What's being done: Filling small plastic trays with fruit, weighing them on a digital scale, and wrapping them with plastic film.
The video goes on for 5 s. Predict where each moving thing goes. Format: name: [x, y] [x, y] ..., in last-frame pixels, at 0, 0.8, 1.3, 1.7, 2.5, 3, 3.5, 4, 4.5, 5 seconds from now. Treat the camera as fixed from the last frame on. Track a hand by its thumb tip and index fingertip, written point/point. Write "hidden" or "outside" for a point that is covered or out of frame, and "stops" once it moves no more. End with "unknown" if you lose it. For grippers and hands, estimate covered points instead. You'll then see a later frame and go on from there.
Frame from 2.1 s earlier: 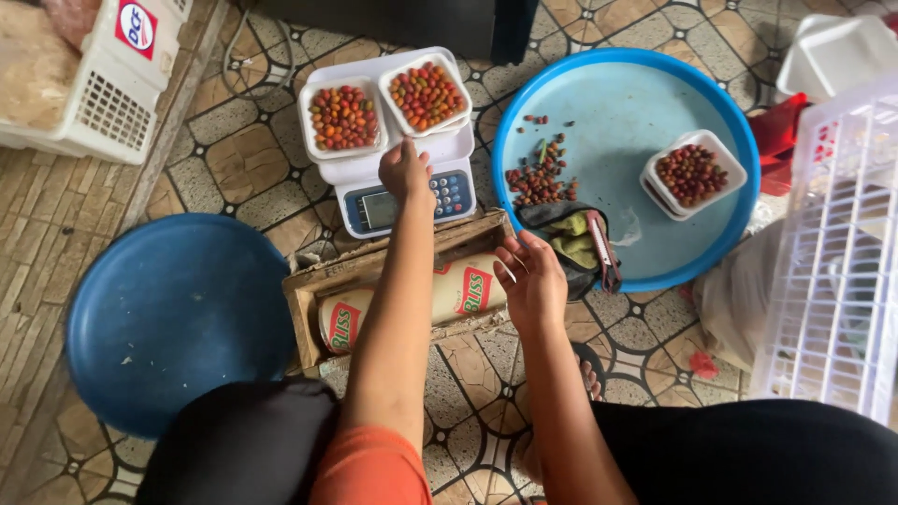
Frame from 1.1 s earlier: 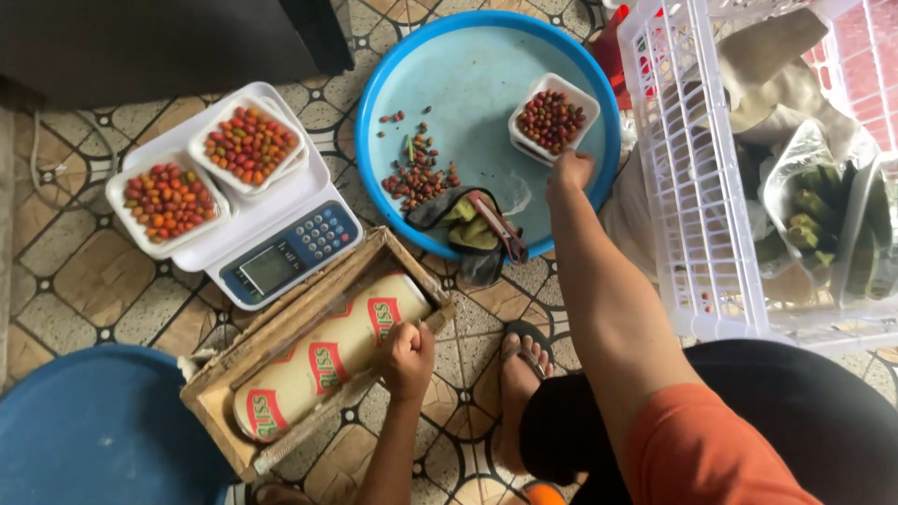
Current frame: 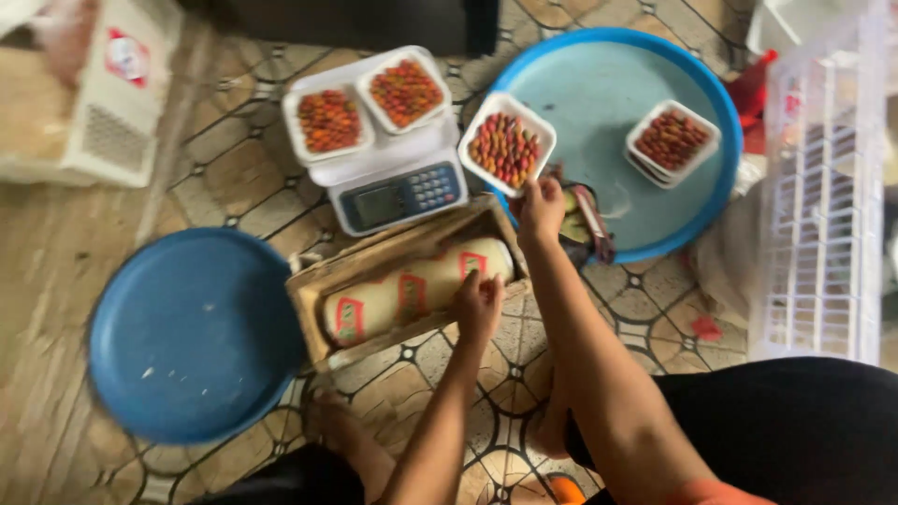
white tray of small red fruit: [505, 146] [379, 323] [390, 341] [397, 337] [392, 333] stops
left hand: [501, 277]/[490, 293] [346, 312]/[353, 306] [356, 341]/[371, 337] [366, 333]/[370, 327] stops
right hand: [533, 178]/[534, 183] [427, 298]/[432, 304] [432, 309]/[435, 312] [435, 320]/[431, 311] [431, 314]/[426, 305] stops

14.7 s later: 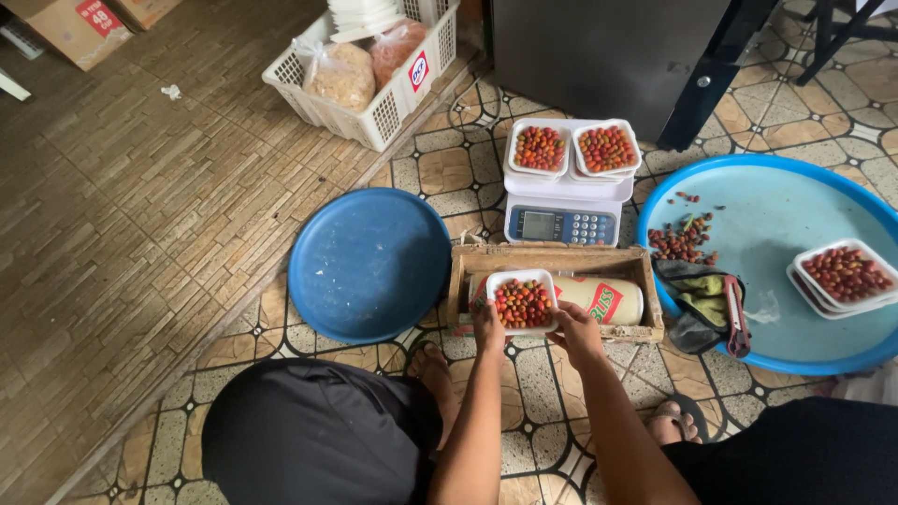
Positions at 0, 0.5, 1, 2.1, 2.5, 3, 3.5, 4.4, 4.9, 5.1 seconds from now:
white tray of small red fruit: [522, 302] [522, 301] [524, 300] [539, 305] [540, 304] [569, 298] [596, 293] [597, 309] stops
roll of plastic film with red labels: [563, 297] [563, 297] [563, 297] [563, 297] [563, 297] [563, 297] [547, 288] [531, 303] [543, 297] [544, 291]
left hand: [492, 296]/[497, 299] [492, 295]/[497, 300] [498, 292]/[509, 300] [502, 290]/[504, 295] [516, 289]/[516, 294] [505, 283]/[513, 288] [473, 292]/[466, 282] [476, 287]/[464, 287] [470, 292]/[474, 292] [469, 282]/[471, 285]
right hand: [554, 307]/[552, 302] [554, 307]/[551, 303] [562, 299]/[558, 302] [574, 293]/[568, 296] [573, 282]/[566, 287] [606, 284]/[597, 290] [633, 290]/[626, 293] [639, 302]/[630, 309] stops

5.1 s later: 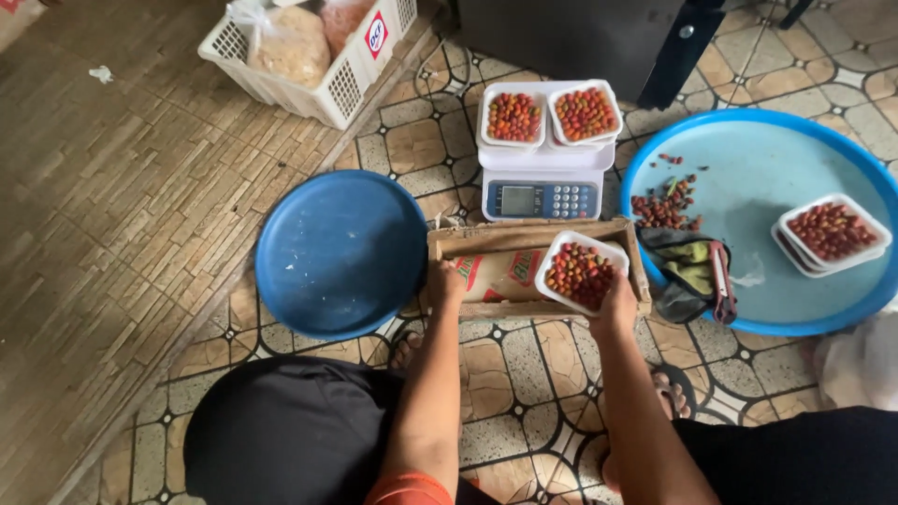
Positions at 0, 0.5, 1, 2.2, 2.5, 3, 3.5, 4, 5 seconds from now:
white tray of small red fruit: [581, 274] [582, 271] [580, 273] [657, 263] [663, 269] [684, 276] [680, 280] [635, 311] [613, 276]
roll of plastic film with red labels: [526, 275] [529, 274] [526, 288] [601, 261] [609, 262] [615, 268] [575, 279] [522, 284] [511, 279]
left hand: [449, 257]/[452, 260] [475, 277]/[461, 266] [453, 266]/[454, 273] [547, 300]/[548, 275] [540, 288]/[535, 272] [542, 267]/[543, 270] [598, 269]/[595, 277] [591, 274]/[597, 273] [594, 289]/[584, 283]
right hand: [624, 266]/[613, 267] [626, 264]/[613, 266] [626, 264]/[615, 268] [709, 269]/[689, 263] [717, 276]/[692, 268] [739, 293]/[709, 283] [737, 290]/[711, 282] [673, 287]/[661, 293] [647, 257]/[636, 272]

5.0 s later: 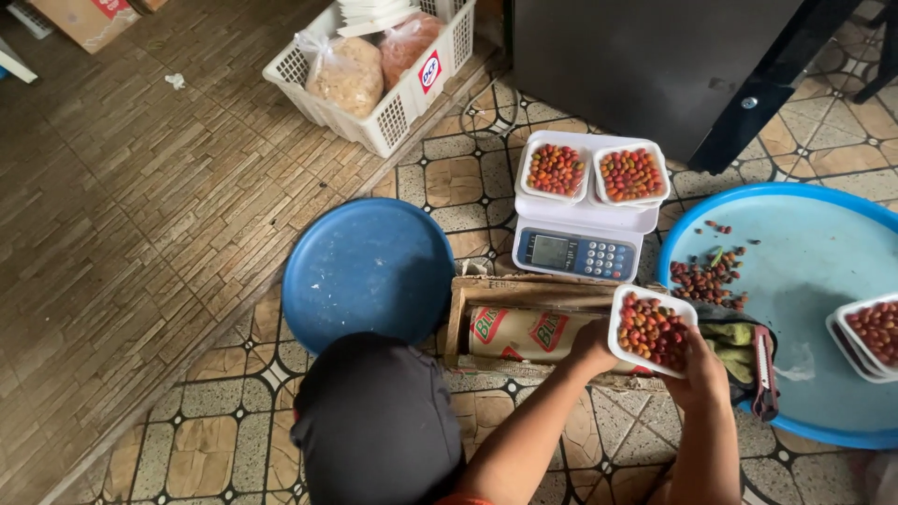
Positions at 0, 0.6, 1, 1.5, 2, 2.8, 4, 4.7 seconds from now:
white tray of small red fruit: [652, 331] [642, 334] [641, 334] [637, 331] [629, 320] [628, 320] [639, 329] [630, 327]
left hand: [631, 342]/[621, 335] [634, 338]/[619, 331] [634, 337]/[625, 330] [634, 320]/[618, 308] [627, 330]/[616, 312] [594, 323]/[593, 310] [596, 327]/[594, 333] [593, 328]/[591, 320]
right hand: [692, 317]/[677, 330] [679, 320]/[666, 336] [675, 322]/[667, 339] [674, 313]/[660, 327] [664, 305]/[650, 319] [671, 312]/[656, 322] [684, 315]/[665, 331] [677, 321]/[661, 330]

